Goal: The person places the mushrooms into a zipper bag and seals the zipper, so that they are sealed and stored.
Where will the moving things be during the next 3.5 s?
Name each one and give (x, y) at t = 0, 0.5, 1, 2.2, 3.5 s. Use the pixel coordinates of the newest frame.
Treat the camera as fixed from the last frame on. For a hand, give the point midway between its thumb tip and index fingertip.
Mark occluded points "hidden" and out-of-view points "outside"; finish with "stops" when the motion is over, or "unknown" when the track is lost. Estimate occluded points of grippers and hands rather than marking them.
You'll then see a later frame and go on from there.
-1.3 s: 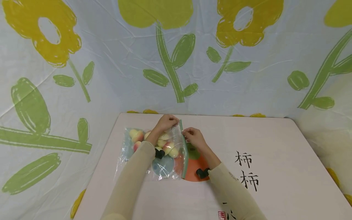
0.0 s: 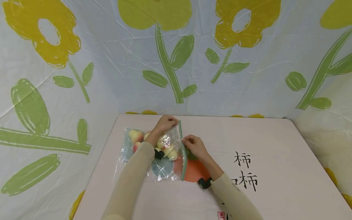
right hand: (183, 141) (184, 146) (184, 150) (187, 168) (190, 175)

